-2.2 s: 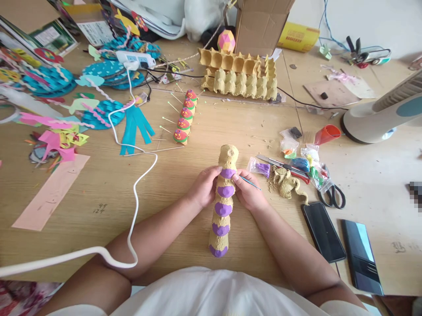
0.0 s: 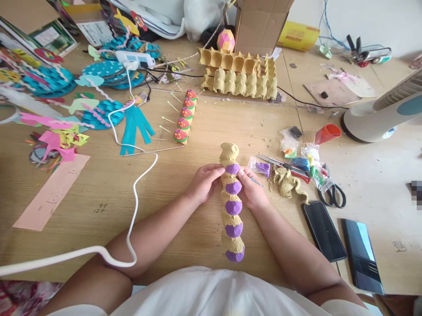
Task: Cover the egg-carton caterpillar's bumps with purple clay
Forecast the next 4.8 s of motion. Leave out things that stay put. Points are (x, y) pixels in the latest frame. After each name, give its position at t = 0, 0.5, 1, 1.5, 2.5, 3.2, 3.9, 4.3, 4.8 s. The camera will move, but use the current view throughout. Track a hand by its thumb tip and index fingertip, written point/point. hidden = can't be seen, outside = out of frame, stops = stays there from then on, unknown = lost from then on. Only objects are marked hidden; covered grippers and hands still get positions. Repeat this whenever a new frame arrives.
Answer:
egg-carton caterpillar with purple clay: (232, 202) (230, 203) (226, 202) (229, 201) (227, 203) (228, 203) (229, 209) (223, 206) (222, 206)
right hand: (238, 170)/(235, 173) (236, 171)/(234, 174) (234, 173)/(232, 174) (236, 171)/(234, 174) (235, 171)/(233, 175) (233, 172)/(232, 175) (233, 174)/(231, 177) (227, 177)/(229, 181) (225, 178)/(228, 182)

